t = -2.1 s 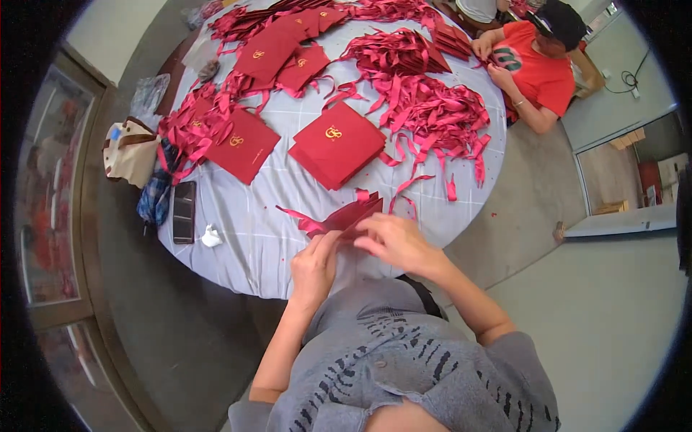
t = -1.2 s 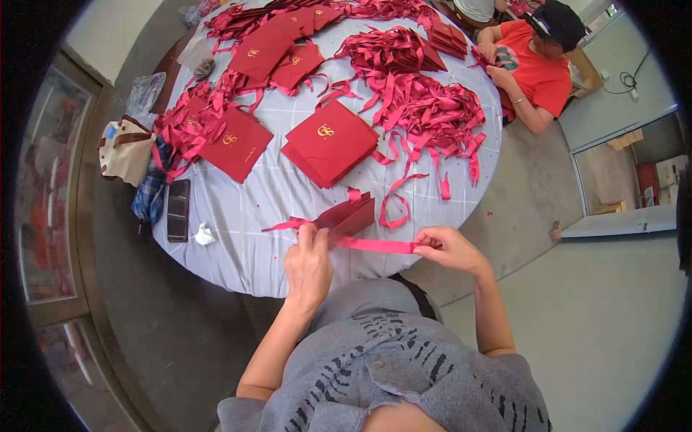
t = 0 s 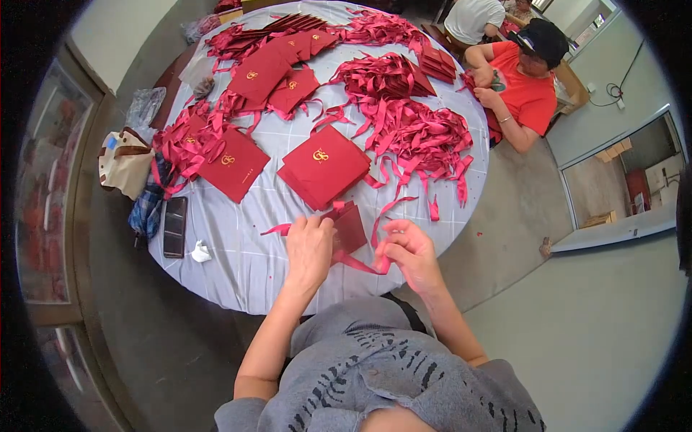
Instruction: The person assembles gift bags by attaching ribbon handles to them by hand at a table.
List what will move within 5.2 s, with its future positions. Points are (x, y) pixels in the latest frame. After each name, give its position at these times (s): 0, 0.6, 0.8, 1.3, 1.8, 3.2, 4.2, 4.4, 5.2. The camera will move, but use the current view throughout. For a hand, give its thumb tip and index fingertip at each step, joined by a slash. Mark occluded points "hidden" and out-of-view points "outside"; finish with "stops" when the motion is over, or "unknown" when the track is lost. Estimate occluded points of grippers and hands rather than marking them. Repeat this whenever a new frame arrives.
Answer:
red paper gift bag: (345, 229) (361, 248) (363, 248) (368, 252) (368, 254) (351, 237) (342, 254) (338, 253) (350, 255)
pink satin ribbon: (361, 266) (364, 267) (362, 268) (365, 272) (364, 272) (362, 270) (349, 236) stops
left hand: (327, 233)/(326, 227) (341, 234)/(345, 225) (346, 235)/(350, 230) (349, 239)/(356, 232) (348, 239)/(355, 227) (346, 249)/(350, 231) (338, 257)/(342, 251) (339, 260)/(341, 255) (338, 263)/(342, 257)
right hand: (389, 247)/(387, 237) (368, 237)/(368, 230) (369, 237)/(372, 229) (375, 236)/(379, 233) (374, 237)/(380, 234) (361, 242)/(364, 244) (357, 246)/(358, 236) (355, 248)/(356, 245) (343, 216)/(345, 216)

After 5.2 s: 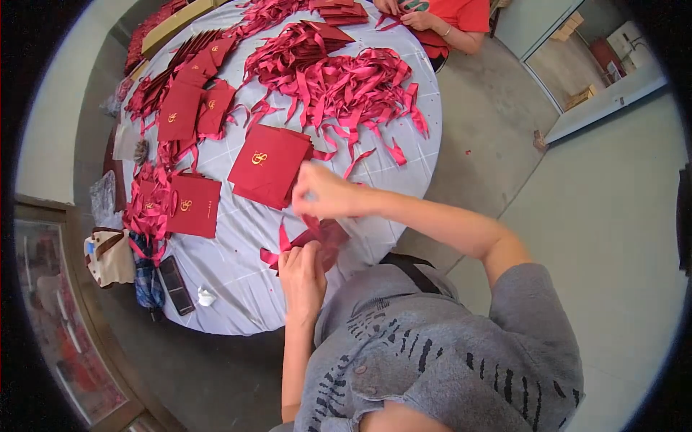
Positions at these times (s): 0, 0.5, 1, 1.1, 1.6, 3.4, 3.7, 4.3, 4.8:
red paper gift bag: (324, 241) (324, 240) (313, 242) (313, 241) (307, 243) (321, 249) (326, 257) (334, 262) (346, 256)
pink satin ribbon: (311, 224) (316, 225) (309, 212) (308, 212) (314, 220) (317, 239) (318, 240) stops
left hand: (317, 254)/(317, 247) (322, 255)/(322, 249) (322, 255)/(322, 248) (322, 257)/(323, 249) (323, 258)/(322, 247) (305, 248)/(298, 239) (310, 249)/(305, 243) (322, 254)/(318, 245) (332, 252)/(305, 233)
right hand: (298, 208)/(302, 207) (299, 179)/(318, 181) (308, 227)/(313, 230) (302, 220)/(307, 224) (300, 202)/(298, 202) (321, 212)/(321, 212) (310, 223)/(321, 216) (304, 228)/(304, 225) (313, 232)/(315, 234)

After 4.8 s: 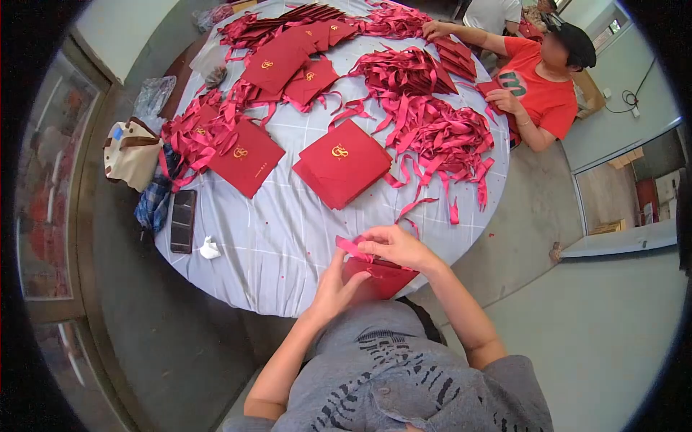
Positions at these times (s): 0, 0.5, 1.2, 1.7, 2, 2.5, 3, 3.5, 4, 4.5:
red paper gift bag: (378, 280) (380, 282) (377, 282) (377, 284) (377, 283) (353, 274) (354, 275) (243, 173) (256, 156) (256, 156)
pink satin ribbon: (362, 257) (367, 251) (364, 241) (365, 247) (364, 249) (346, 253) (350, 253) (216, 156) hidden hidden
left hand: (367, 271)/(351, 240) (367, 273)/(338, 229) (364, 279)/(349, 244) (362, 279)/(352, 243) (362, 278)/(360, 259) (332, 260)/(332, 254) (336, 264)/(338, 257) (215, 175)/(208, 164) (306, 169)/(292, 147) (306, 171)/(295, 155)
right hand: (360, 244)/(357, 246) (358, 230)/(347, 226) (364, 207)/(346, 194) (367, 201)/(347, 203) (365, 189)/(357, 204) (383, 229)/(390, 245) (368, 226)/(361, 233) (389, 232)/(382, 232) (395, 227)/(405, 225) (398, 225)/(402, 226)

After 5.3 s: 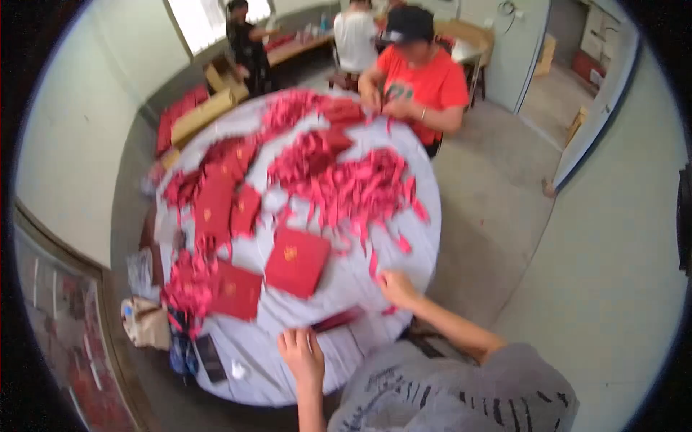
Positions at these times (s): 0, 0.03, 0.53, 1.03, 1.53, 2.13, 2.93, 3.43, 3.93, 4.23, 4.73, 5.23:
red paper gift bag: (334, 321) (335, 320) (337, 321) (329, 317) (343, 317) (348, 316) (346, 309) (339, 305) (337, 315) (341, 316) (340, 317) (352, 313)
pink satin ribbon: (377, 280) (378, 278) (385, 286) (389, 288) (357, 296) (359, 304) (354, 304) (363, 302) (371, 292) (378, 291) (371, 329) (353, 333)
left hand: (310, 334)/(307, 330) (310, 334)/(306, 330) (315, 340)/(314, 336) (312, 336)/(310, 334) (310, 331)/(312, 326) (312, 333)/(318, 328) (320, 330)/(321, 326) (323, 331)/(320, 323) (327, 338)/(328, 331) (335, 340)/(332, 337) (339, 341)/(330, 327) (344, 340)/(341, 328)
right hand: (377, 278)/(379, 279) (379, 279)/(382, 280) (367, 260)/(376, 256) (359, 252)/(358, 254) (328, 314)/(329, 310) (328, 325)/(329, 321) (330, 328)/(336, 326) (327, 325)/(332, 323) (336, 330)/(336, 323) (341, 328)/(343, 325) (337, 327)/(335, 325) (315, 329)/(315, 325)

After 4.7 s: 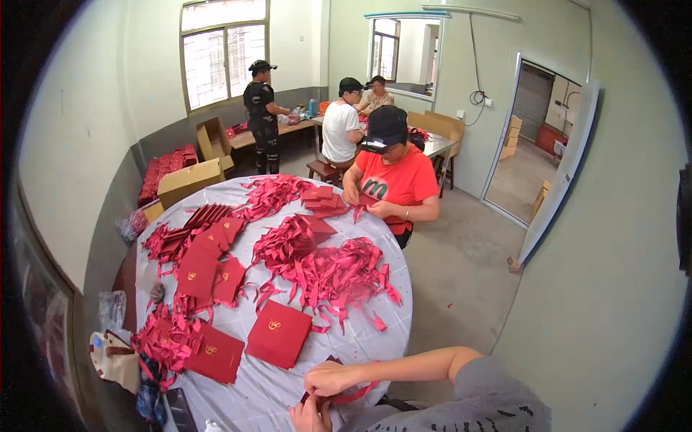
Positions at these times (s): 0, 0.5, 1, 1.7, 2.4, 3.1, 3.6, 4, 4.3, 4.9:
red paper gift bag: (323, 383) (334, 381) (335, 381) (311, 385) (306, 386) (312, 379) (322, 372) (330, 378) stops
pink satin ribbon: (353, 394) (337, 397) (336, 395) (297, 393) (326, 381) (330, 367) (319, 376) (325, 389) (327, 388) (331, 392)
left hand: (323, 405)/(314, 392) (327, 405)/(324, 394) (327, 405)/(326, 396) (300, 396)/(297, 393) (296, 393)/(292, 394) (307, 386)/(307, 378) (296, 366)/(294, 359) (305, 373)/(305, 365) (309, 374)/(311, 365) (316, 375)/(314, 368)
right hand: (318, 394)/(316, 393) (298, 394)/(298, 391) (274, 385)/(277, 382) (313, 400)/(316, 394) (363, 364)/(362, 358) (346, 349)/(342, 350) (328, 364)/(323, 364) (323, 372)/(325, 367) (323, 370)/(326, 366) (328, 371)/(332, 369)

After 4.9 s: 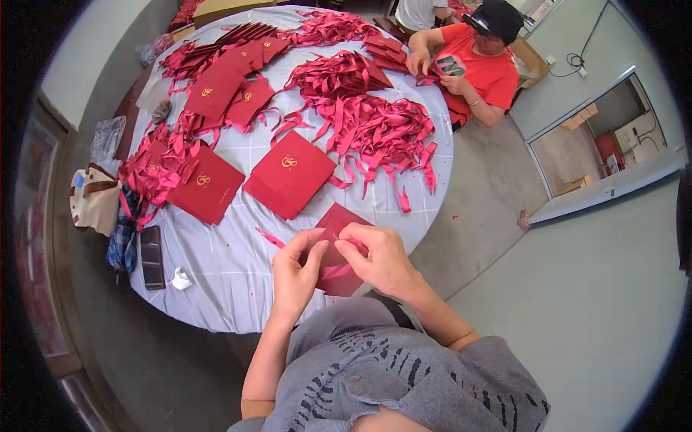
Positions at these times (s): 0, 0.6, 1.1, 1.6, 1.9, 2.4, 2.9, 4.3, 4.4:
red paper gift bag: (341, 249) (319, 261) (303, 255) (306, 260) (308, 261) (308, 261) (303, 273) (312, 279) (315, 278)
pink satin ribbon: (335, 271) (267, 253) (260, 254) (261, 256) (263, 257) (270, 262) (288, 267) (303, 271) (313, 269)
left hand: (324, 242)/(323, 232) (314, 253)/(314, 244) (307, 256)/(309, 245) (311, 263)/(314, 245) (316, 269)/(318, 250) (321, 266)/(315, 261) (326, 269)/(320, 266) (324, 277)/(325, 266) (329, 280)/(332, 268)
right hand: (342, 243)/(347, 242) (325, 252)/(330, 251) (317, 252)/(320, 249) (314, 254)/(317, 253) (318, 256)/(319, 253) (326, 259)/(326, 252) (319, 255)/(325, 254) (312, 249)/(313, 245) (309, 244)/(311, 239)

